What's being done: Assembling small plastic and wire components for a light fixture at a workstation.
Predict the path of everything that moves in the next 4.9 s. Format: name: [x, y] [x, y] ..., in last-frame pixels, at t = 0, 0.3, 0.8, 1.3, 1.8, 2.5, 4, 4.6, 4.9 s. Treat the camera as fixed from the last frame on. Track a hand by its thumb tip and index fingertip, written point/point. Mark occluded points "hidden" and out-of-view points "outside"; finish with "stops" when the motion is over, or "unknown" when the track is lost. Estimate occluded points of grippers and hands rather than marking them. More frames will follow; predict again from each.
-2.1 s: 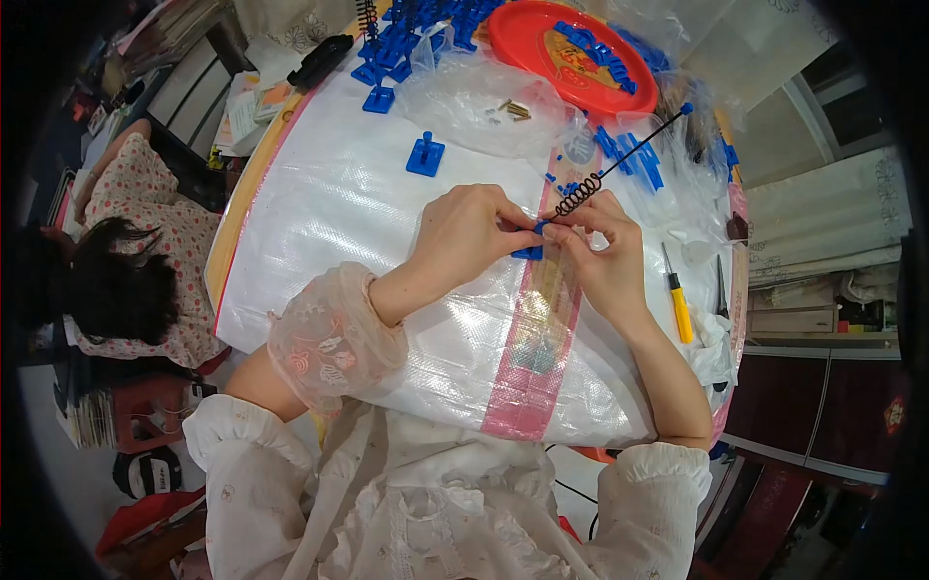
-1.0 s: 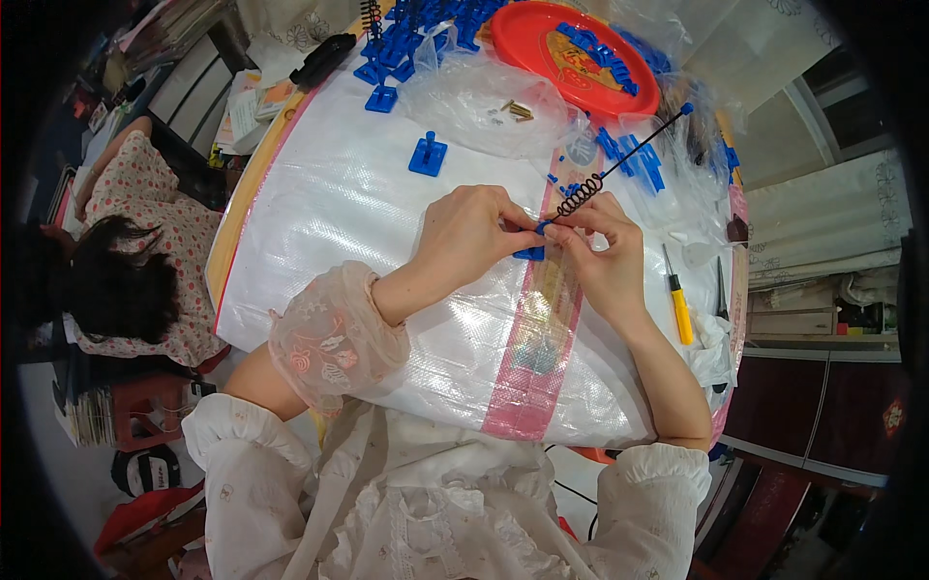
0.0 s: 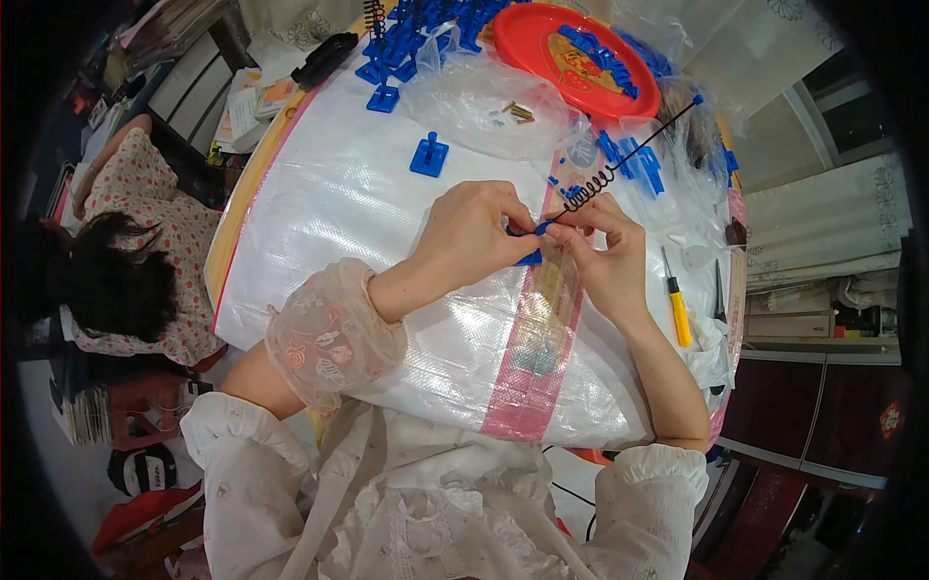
black coiled antenna with blue plastic base: [584, 194] [590, 193] [597, 194] [600, 193] [597, 189] [594, 189] [608, 204] [614, 218] [613, 216]
left hand: [536, 240]/[522, 229] [534, 245]/[523, 235] [537, 248]/[519, 241] [536, 246]/[522, 239] [538, 250]/[526, 237] [542, 261]/[528, 251] [539, 247]/[531, 238] stops

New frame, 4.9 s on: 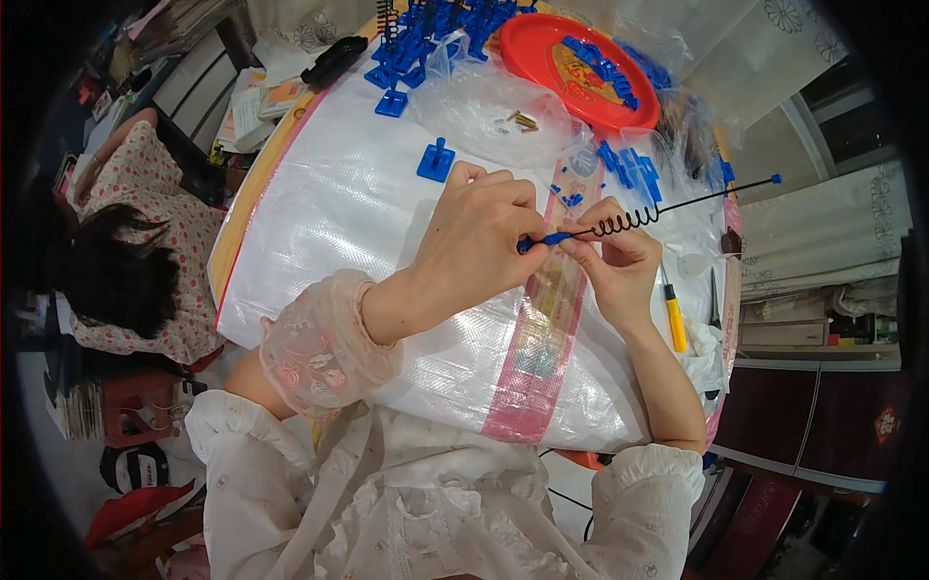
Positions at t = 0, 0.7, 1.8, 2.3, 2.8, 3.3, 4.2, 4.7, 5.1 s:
black coiled antenna with blue plastic base: [613, 225] [612, 226] [600, 196] [601, 195] [595, 193] [592, 191] [583, 216] [575, 225] [578, 225]
left hand: [538, 247]/[532, 243] [542, 248]/[533, 244] [544, 263]/[534, 253] [547, 265]/[535, 254] [548, 264]/[538, 254] [548, 266]/[536, 259] [537, 260]/[535, 245] stops

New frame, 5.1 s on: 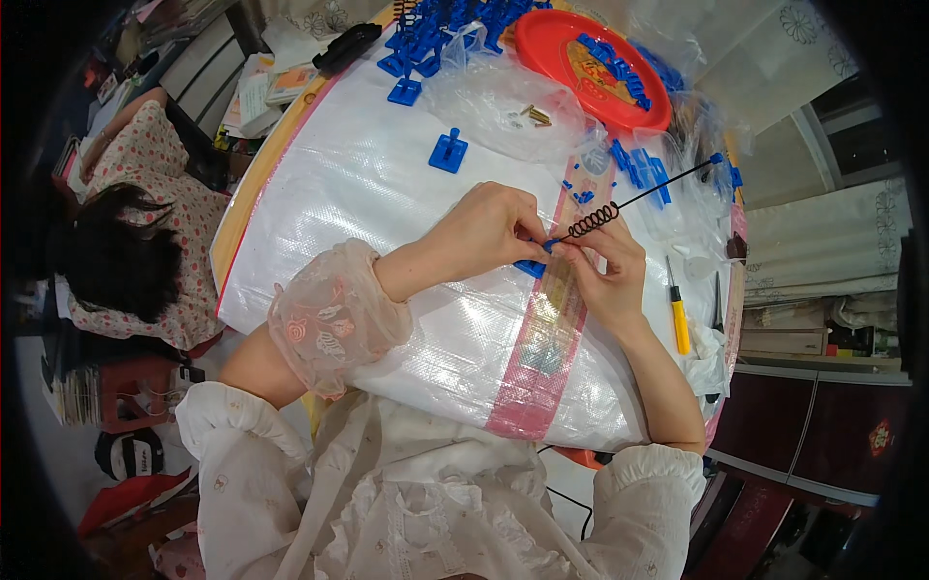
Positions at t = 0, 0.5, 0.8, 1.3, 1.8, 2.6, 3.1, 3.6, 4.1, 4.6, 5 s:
black coiled antenna with blue plastic base: [589, 222] [589, 222] [588, 222] [583, 220] [574, 222] [567, 224] [565, 225] stops

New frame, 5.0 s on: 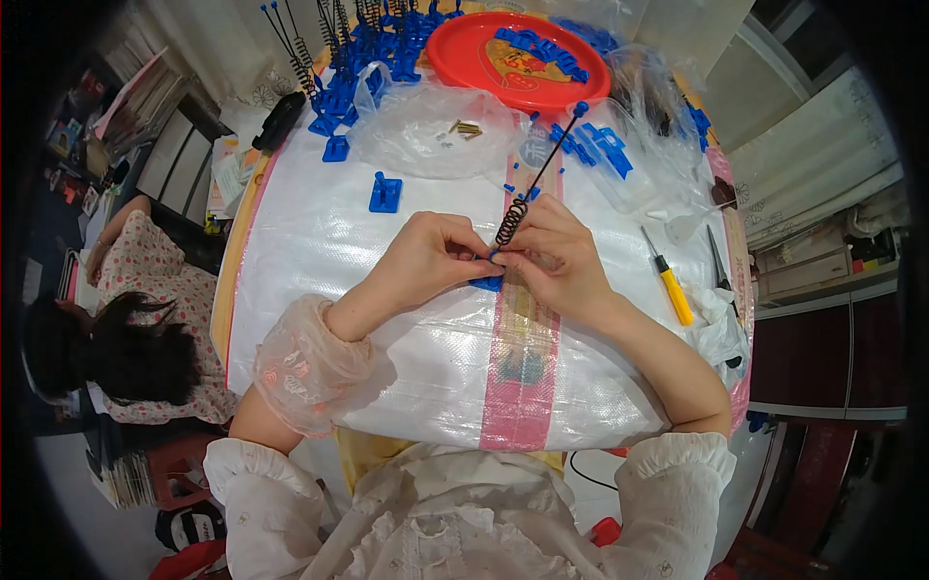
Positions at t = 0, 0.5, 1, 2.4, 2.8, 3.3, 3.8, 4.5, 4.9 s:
black coiled antenna with blue plastic base: [509, 225] [514, 217] [509, 215] [513, 194] [522, 184] [522, 185] [523, 184] [519, 181] [515, 182]
left hand: [491, 272]/[487, 263] [497, 270]/[491, 259] [494, 267]/[492, 256] [501, 286]/[491, 287] [507, 279]/[491, 280] stops

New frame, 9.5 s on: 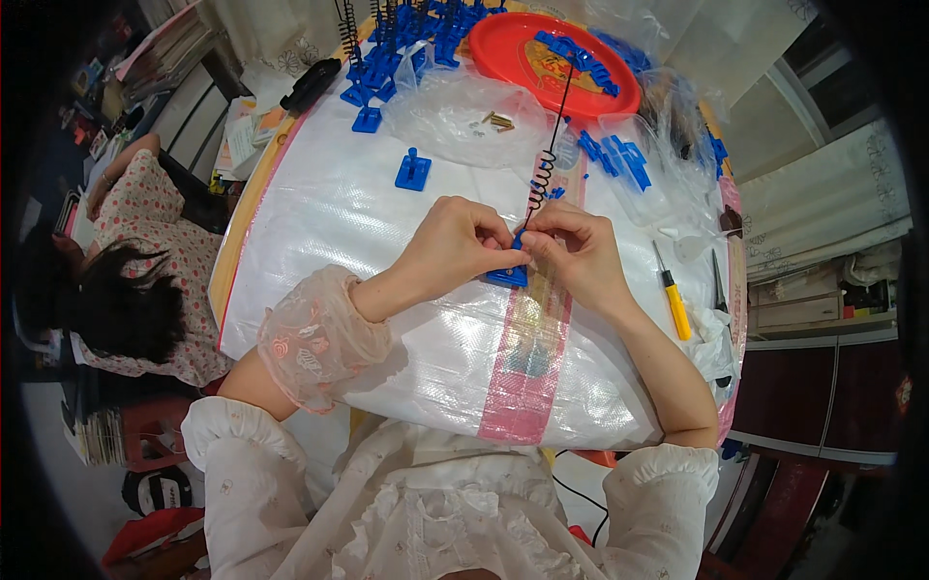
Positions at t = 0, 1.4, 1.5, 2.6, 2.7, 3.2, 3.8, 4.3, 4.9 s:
black coiled antenna with blue plastic base: [539, 187] [553, 187] [553, 187] [546, 184] [551, 183] [538, 171] [565, 188] [571, 182] [590, 181]
left hand: [521, 261]/[500, 252] [530, 263]/[513, 268] [530, 263]/[514, 268] [533, 264]/[514, 261] [534, 262]/[516, 259] [531, 261]/[504, 256] [527, 253]/[506, 246] [531, 245]/[519, 240] [525, 236]/[525, 225]
right hand: [526, 240]/[524, 232] [531, 241]/[531, 240] [531, 242]/[532, 241] [530, 241]/[529, 236] [532, 239]/[530, 235] [532, 232]/[526, 225] [533, 234]/[530, 229] [539, 224]/[540, 222] [548, 216]/[545, 212]

